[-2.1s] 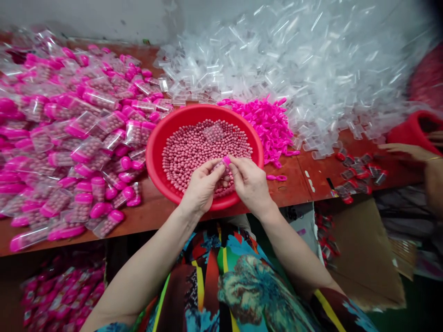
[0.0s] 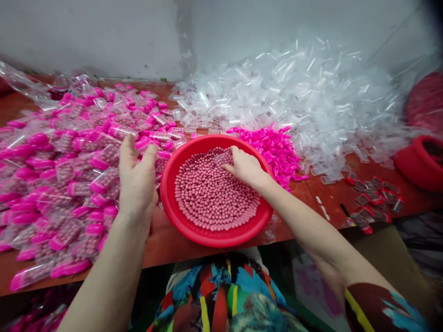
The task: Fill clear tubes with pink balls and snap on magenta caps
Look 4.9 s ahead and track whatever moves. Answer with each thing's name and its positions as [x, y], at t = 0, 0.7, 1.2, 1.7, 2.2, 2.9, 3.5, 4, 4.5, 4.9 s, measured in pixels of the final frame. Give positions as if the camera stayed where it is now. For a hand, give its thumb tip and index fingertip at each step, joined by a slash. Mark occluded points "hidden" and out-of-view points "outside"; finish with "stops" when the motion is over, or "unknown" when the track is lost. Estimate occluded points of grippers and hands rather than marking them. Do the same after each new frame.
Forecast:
clear plastic tube: [224, 160] [238, 187] [239, 207] [234, 199] [234, 197] [230, 200] [230, 208] [229, 209] [224, 197] [224, 199]
magenta cap: hidden hidden hidden hidden [297, 190] [235, 188] [236, 198] [230, 191] [224, 185] [225, 187]
left hand: [162, 144]/[152, 133] [236, 185]/[235, 181] [241, 201]/[243, 200] [230, 191]/[232, 188] [224, 190]/[235, 191] [232, 194]/[234, 189] [238, 198]/[238, 198] [249, 207]/[244, 207] [226, 189]/[227, 184] [230, 193]/[232, 189]
right hand: [223, 165]/[228, 154] [234, 196]/[236, 171] [245, 201]/[240, 204] [294, 183]/[290, 183] [290, 188]/[294, 183] [243, 193]/[232, 186] [251, 185]/[230, 181] [228, 172]/[212, 169] [215, 204]/[221, 173] [220, 202]/[221, 185]

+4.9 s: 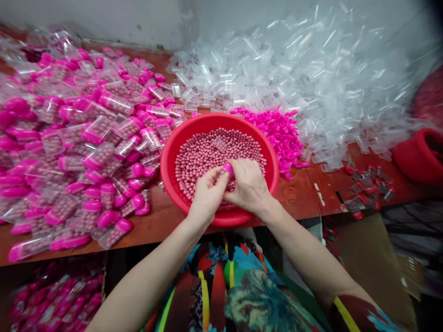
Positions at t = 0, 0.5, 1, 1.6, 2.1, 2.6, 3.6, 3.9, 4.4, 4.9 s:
clear plastic tube: [220, 145] [220, 146] [223, 159] [230, 175] [235, 176] [240, 177] [235, 188] [241, 194] [235, 187] [233, 185]
magenta cap: hidden hidden hidden hidden hidden [279, 172] [236, 174] [249, 185] [240, 177] [232, 171]
right hand: [222, 184]/[224, 167] [219, 153]/[221, 143] [219, 167]/[223, 150] [239, 169]/[232, 167] [251, 176]/[242, 160] [278, 177]/[275, 173] [243, 179]/[233, 178] [260, 165]/[241, 173] [236, 157]/[221, 150] [223, 190]/[228, 162]

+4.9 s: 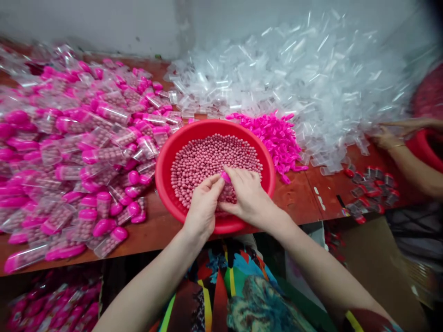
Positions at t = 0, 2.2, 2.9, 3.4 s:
left hand: [227, 177]/[226, 174] [192, 90]/[194, 89] [206, 118]/[205, 120] unknown
right hand: [217, 196]/[222, 167] [233, 183]/[227, 176] [235, 179]/[227, 176] [234, 180]/[228, 178]

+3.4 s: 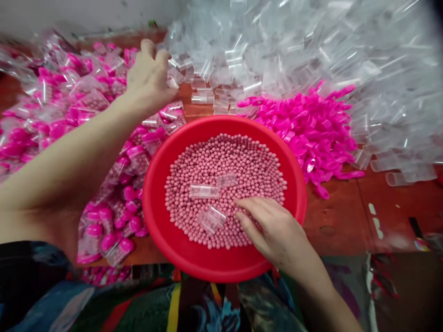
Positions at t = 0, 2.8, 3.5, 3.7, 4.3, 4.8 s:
clear plastic tube: hidden [219, 159] [219, 159] [219, 158] [229, 170] [210, 147]
right hand: [241, 213]/[233, 205] [246, 205]/[240, 188] [230, 217]/[229, 204] [228, 186]/[227, 178] [226, 190]/[216, 176] [240, 185]/[239, 170]

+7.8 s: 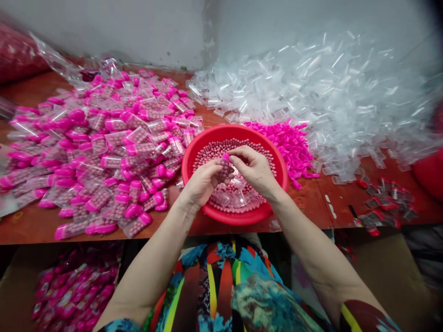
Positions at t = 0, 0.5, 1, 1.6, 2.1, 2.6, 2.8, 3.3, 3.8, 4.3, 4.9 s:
clear plastic tube: [223, 171] [226, 171] [224, 171] [226, 172] [226, 174] [230, 177] [231, 177] [246, 187] [236, 174] [228, 142] hidden
magenta cap: [226, 158] [230, 159] [228, 160] [230, 162] [229, 163] [231, 166] [236, 168] [255, 186] [235, 164] [229, 131] hidden
left hand: [226, 166]/[231, 165] [231, 166]/[234, 167] [233, 166]/[231, 166] [233, 168]/[232, 168] [233, 168]/[231, 169] [237, 167]/[232, 170] [239, 168]/[236, 171] [262, 186]/[255, 188] [242, 164]/[237, 165] [234, 126]/[228, 136] [241, 171]/[243, 165]
right hand: [232, 158]/[228, 156] [235, 160]/[230, 159] [234, 160]/[230, 160] [236, 163]/[231, 161] [234, 166]/[230, 164] [238, 171]/[229, 167] [246, 161]/[233, 156] [252, 141]/[223, 149] [227, 177]/[230, 152] [224, 154]/[222, 129] [242, 165]/[241, 155]

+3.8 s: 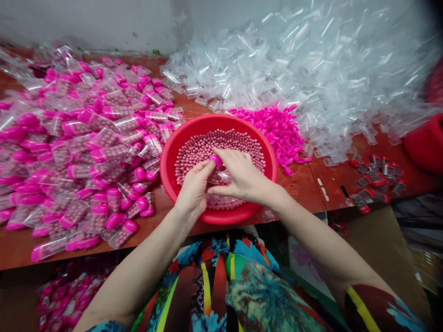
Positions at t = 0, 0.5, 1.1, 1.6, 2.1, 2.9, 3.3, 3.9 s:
clear plastic tube: hidden hidden [224, 159] [223, 156] [254, 159] [220, 186] [218, 183] [219, 182]
clear plastic tube: [217, 172] [204, 137] hidden hidden hidden hidden hidden hidden
magenta cap: [216, 160] [204, 124] hidden hidden hidden hidden hidden hidden
magenta cap: hidden hidden hidden hidden [289, 169] [224, 168] [228, 156] [217, 164]
left hand: [221, 161]/[219, 161] [206, 118]/[202, 130] [225, 166]/[227, 159] [223, 156]/[223, 159] [258, 165]/[254, 162] [226, 187]/[230, 184] [218, 178]/[225, 174] [228, 177]/[228, 174]
right hand: [208, 177]/[209, 147] [202, 151]/[195, 122] [225, 160]/[224, 149] [284, 161]/[280, 155] [287, 169]/[283, 166] [232, 179]/[228, 175] [236, 167]/[230, 166] [228, 172]/[221, 172]

